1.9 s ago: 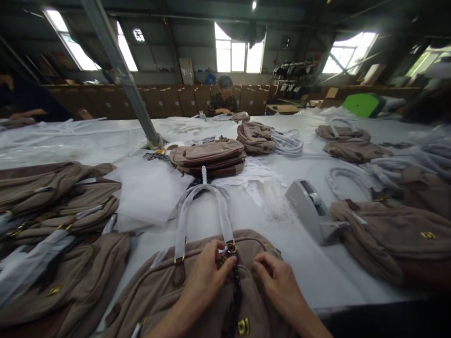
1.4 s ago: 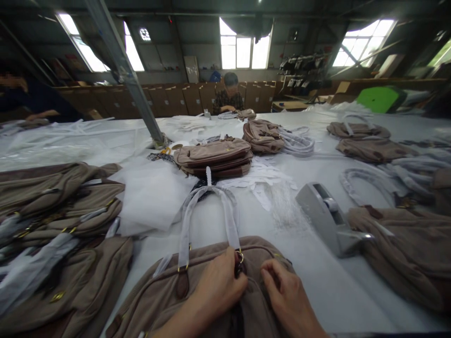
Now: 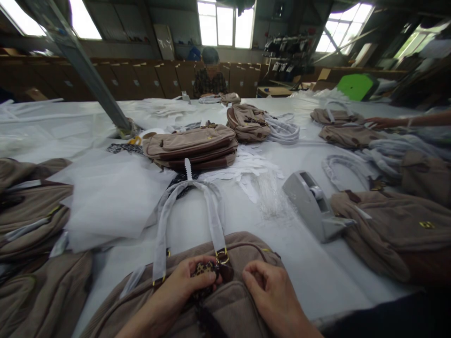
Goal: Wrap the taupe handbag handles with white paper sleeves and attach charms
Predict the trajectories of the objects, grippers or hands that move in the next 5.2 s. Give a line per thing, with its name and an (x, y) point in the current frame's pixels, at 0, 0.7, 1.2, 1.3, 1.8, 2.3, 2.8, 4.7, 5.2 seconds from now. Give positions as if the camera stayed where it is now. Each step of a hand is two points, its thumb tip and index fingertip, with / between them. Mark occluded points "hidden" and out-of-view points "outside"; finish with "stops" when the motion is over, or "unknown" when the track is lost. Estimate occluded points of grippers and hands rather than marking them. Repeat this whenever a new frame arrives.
leopard-print charm with gold ring and braided tassel: (206, 272) (207, 275) (207, 272) (207, 272) (211, 272) (220, 273) (216, 277) hidden hidden
left hand: (220, 272)/(220, 264) (218, 270)/(222, 266) (220, 271)/(224, 264) (221, 273)/(222, 264) (225, 269)/(223, 266) (222, 257)/(228, 259) (224, 259)/(227, 264) (226, 261)/(228, 265) unknown
right hand: (247, 274)/(245, 285) (244, 276)/(239, 284) (238, 270)/(232, 278) (236, 268)/(233, 277) (231, 266)/(223, 270) (232, 264)/(225, 263) (230, 256)/(226, 259) (226, 265)/(222, 266) unknown

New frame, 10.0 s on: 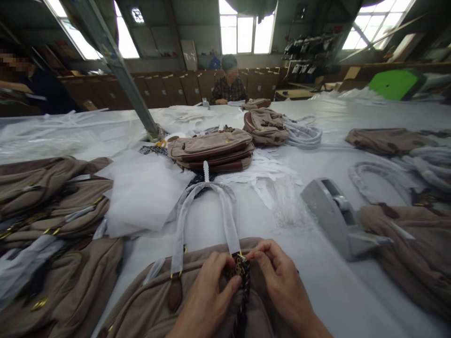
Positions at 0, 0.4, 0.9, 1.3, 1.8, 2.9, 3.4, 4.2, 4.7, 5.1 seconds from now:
leopard-print charm with gold ring and braided tassel: (241, 272) (247, 280) (264, 279) (268, 278) (266, 277) (259, 281) (260, 280) (254, 274) (256, 268) (255, 269)
right hand: (257, 249)/(255, 257) (261, 244)/(259, 250) (260, 248)/(261, 259) (267, 244)/(266, 250) (259, 249)/(258, 255) (255, 257)/(252, 266) (246, 255)/(243, 259) (256, 262)/(254, 268) (256, 261)/(255, 269) (253, 262)/(249, 267)

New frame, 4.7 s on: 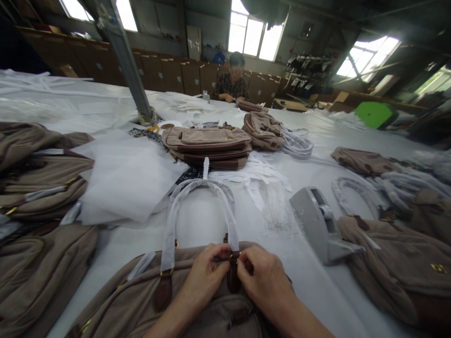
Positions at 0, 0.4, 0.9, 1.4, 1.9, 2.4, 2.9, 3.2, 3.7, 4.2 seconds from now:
leopard-print charm with gold ring and braided tassel: (243, 268) (242, 268) (252, 279) (244, 281) (239, 280) (242, 280) (235, 282) (234, 281) (232, 282) (234, 277)
left hand: (227, 264)/(234, 254) (226, 264)/(231, 264) (221, 253)/(219, 260) (228, 251)/(226, 249) (227, 248)/(224, 254) (229, 251)/(228, 257) (234, 260)/(232, 267) (232, 261)/(228, 266) stops
right hand: (244, 261)/(242, 269) (241, 261)/(237, 266) (265, 259)/(258, 256) (245, 255)/(238, 250) (239, 255)/(237, 258) (241, 254)/(239, 254) (235, 259)/(230, 263) (233, 260)/(227, 266) (234, 260)/(233, 262) (234, 258)/(229, 262)

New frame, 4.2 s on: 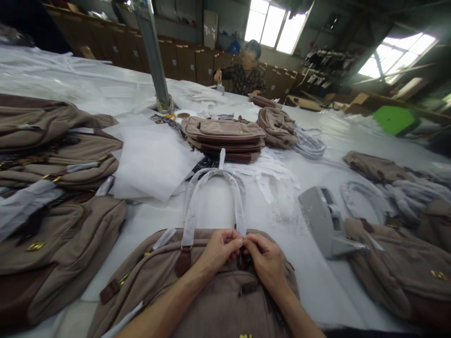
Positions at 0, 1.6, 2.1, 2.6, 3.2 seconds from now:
leopard-print charm with gold ring and braided tassel: (246, 256) hidden (225, 243) (225, 243) (228, 240)
white translucent wrapping sheet: hidden hidden (152, 161) (147, 169) (282, 323)

